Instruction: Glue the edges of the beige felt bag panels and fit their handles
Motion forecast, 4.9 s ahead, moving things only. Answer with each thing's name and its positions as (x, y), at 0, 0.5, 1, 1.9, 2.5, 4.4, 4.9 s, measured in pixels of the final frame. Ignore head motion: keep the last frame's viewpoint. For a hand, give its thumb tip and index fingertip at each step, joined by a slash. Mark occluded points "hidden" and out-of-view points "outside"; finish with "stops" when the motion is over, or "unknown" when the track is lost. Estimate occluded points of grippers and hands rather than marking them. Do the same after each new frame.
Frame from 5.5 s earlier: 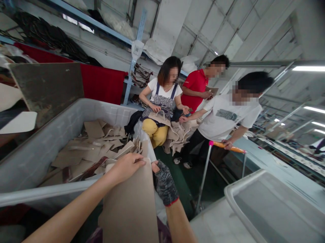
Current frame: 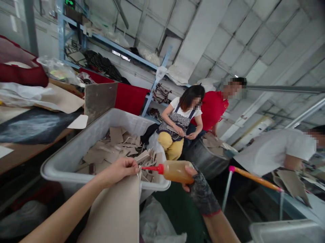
beige felt bag panel: (117, 212) (122, 221) (120, 221) (120, 221) (119, 220) (83, 221) outside
glue bottle with red nozzle: (175, 171) (182, 171) (182, 166) (183, 172) (180, 167) (154, 133) (66, 79)
left hand: (143, 169)/(134, 172) (150, 173)/(141, 176) (150, 173)/(140, 177) (150, 174)/(140, 177) (150, 174)/(139, 177) (114, 172)/(112, 170) outside/(0, 186)
right hand: (186, 165)/(181, 166) (192, 164)/(189, 168) (191, 159)/(190, 163) (192, 163)/(189, 166) (189, 160)/(188, 160) (160, 132)/(152, 133) (74, 71)/(66, 79)

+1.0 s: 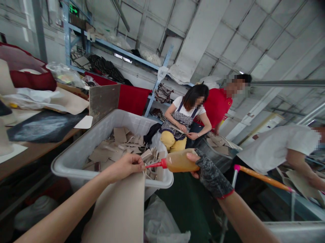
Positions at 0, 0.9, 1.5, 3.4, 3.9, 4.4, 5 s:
beige felt bag panel: (121, 210) (121, 210) (120, 209) (87, 207) (1, 186) outside (107, 172)
glue bottle with red nozzle: (180, 161) (181, 167) (178, 162) (153, 131) (73, 83) (60, 99) (46, 115)
left hand: (149, 167)/(140, 171) (148, 168)/(140, 171) (148, 168)/(139, 171) (115, 165)/(113, 164) (13, 172)/(18, 176) (2, 150)/(3, 159) (116, 141)/(110, 148)
right hand: (188, 154)/(188, 158) (189, 157)/(187, 161) (186, 154)/(186, 156) (159, 129)/(151, 130) (78, 75)/(72, 83) unknown

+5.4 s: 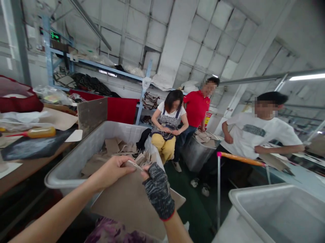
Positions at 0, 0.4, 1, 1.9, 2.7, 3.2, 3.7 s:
beige felt bag panel: (133, 202) (126, 233) (117, 192) (119, 186) (120, 185) (122, 184) (117, 182)
left hand: (138, 170)/(136, 169) (136, 183)/(133, 185) (128, 159)/(123, 163) (119, 160)/(116, 168) (120, 160)/(116, 167) (117, 159)/(116, 166) (111, 155)/(111, 162)
right hand: (143, 170)/(140, 171) (143, 185)/(141, 186) (134, 167)/(134, 170) (130, 161)/(130, 161) (130, 158)/(131, 156) (135, 154)/(135, 152) (133, 166)/(134, 154)

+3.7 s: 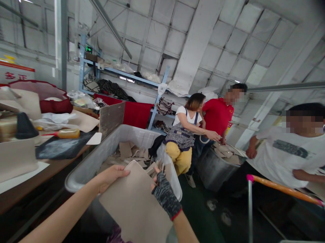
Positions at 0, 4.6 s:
beige felt bag panel: (137, 204) (156, 197)
left hand: (133, 170)/(131, 176) (152, 184)/(155, 182)
right hand: (153, 184)/(154, 168) (188, 170)/(185, 163)

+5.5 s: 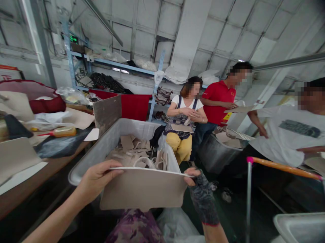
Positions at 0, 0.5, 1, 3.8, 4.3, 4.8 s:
beige felt bag panel: (143, 188) (134, 215) (136, 205) (160, 154) (163, 173) (174, 220)
left hand: (122, 170)/(122, 172) (133, 174)/(132, 175) (125, 175)/(118, 189) (150, 162)/(145, 152) (160, 164)/(159, 169) unknown
right hand: (185, 176)/(185, 177) (150, 186)/(146, 179) (152, 179)/(150, 173) unknown

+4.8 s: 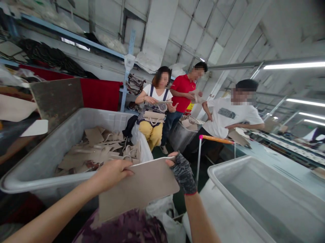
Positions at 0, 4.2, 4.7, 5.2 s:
beige felt bag panel: (140, 188) (158, 164) (155, 167) (155, 164)

